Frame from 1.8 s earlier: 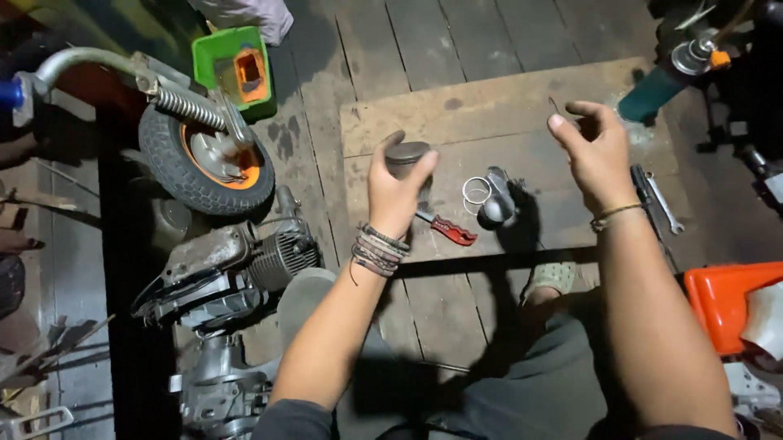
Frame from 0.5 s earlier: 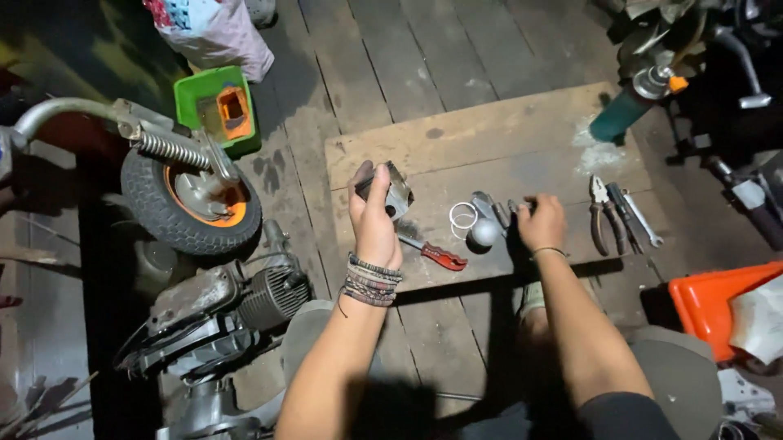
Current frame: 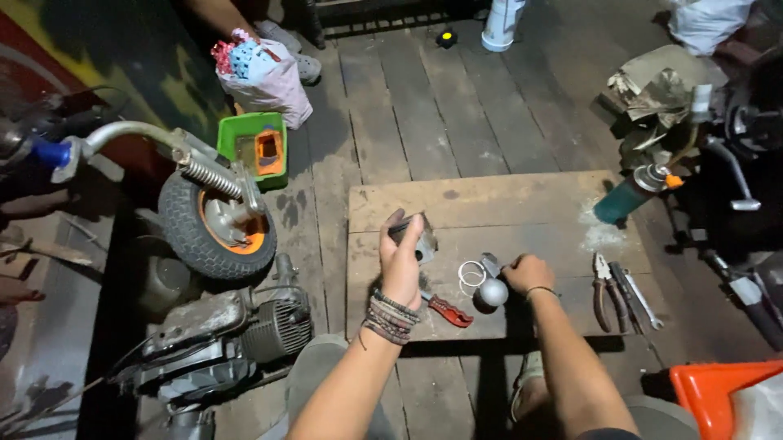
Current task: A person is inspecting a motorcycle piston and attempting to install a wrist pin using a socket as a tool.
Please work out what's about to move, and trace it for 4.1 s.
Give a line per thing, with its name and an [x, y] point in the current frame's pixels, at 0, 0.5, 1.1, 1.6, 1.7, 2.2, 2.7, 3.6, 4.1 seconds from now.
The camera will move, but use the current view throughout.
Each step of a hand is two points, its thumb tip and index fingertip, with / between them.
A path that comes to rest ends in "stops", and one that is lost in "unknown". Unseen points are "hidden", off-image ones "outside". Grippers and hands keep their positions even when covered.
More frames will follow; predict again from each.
grey metal piston: [416, 237] [422, 245] [455, 252] [461, 253] [461, 256] [468, 261] [468, 260] stops
dark cylindrical tool with thin tip: [511, 266] [511, 228] [534, 247] [525, 240] [527, 242] [533, 249] [530, 249] stops
left hand: [419, 216]/[398, 210] [412, 223]/[409, 216] [444, 233]/[442, 228] [442, 239]/[443, 225] [443, 245]/[447, 225] [450, 251]/[458, 228] stops
right hand: [507, 268]/[511, 271] [519, 219]/[507, 205] [511, 247]/[513, 234] [501, 231]/[507, 222] [501, 234]/[508, 225] [508, 241]/[514, 232] [505, 241]/[514, 232] [501, 242]/[508, 235] [500, 243]/[507, 236]

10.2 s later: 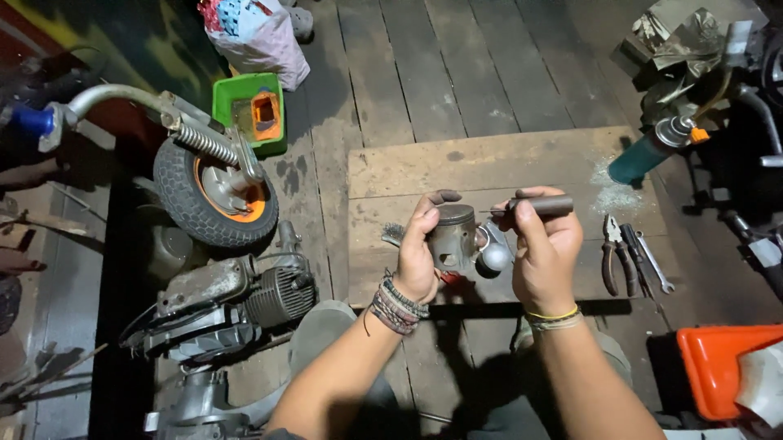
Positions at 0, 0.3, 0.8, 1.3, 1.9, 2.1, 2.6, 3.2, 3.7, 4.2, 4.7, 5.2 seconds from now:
right hand: [521, 201]/[523, 192] [517, 202]/[519, 193] [519, 204]/[521, 195] [506, 205]/[511, 198] [513, 204]/[517, 198] [512, 205]/[518, 199] [513, 207]/[519, 200] [512, 207]/[518, 201] [511, 211]/[515, 202] [522, 196]/[522, 192] stops

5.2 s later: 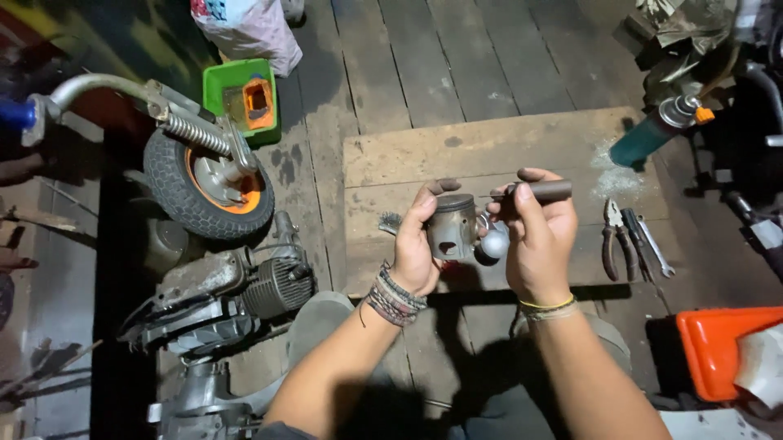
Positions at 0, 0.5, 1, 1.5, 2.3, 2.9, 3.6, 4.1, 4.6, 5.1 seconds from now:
dark cylindrical tool with thin tip: [542, 192] [536, 190] [533, 198] [540, 192] [534, 204] stops
left hand: [430, 199]/[453, 185] [430, 198]/[451, 183] [433, 201]/[450, 186] [429, 198]/[448, 183] [439, 215]/[438, 185] [441, 215]/[432, 185] [442, 219]/[435, 180] [443, 221]/[437, 183] stops
right hand: [522, 185]/[525, 173] [514, 184]/[518, 174] [514, 192]/[517, 180] [517, 187]/[522, 177] [503, 197]/[516, 188] [499, 203]/[514, 195] [504, 199]/[519, 193] [501, 202]/[515, 198] [505, 198]/[517, 196] [507, 196]/[517, 194]

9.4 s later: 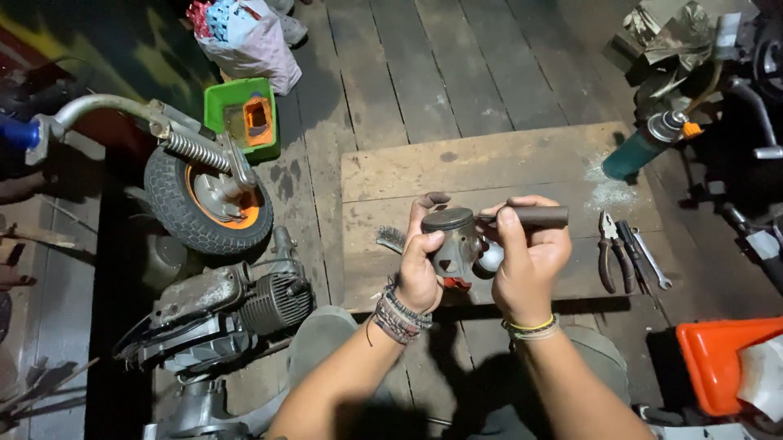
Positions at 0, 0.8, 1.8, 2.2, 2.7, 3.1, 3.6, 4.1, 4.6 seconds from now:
dark cylindrical tool with thin tip: [535, 216] [552, 213] stops
right hand: [507, 206]/[516, 203] [522, 203]/[529, 202] stops

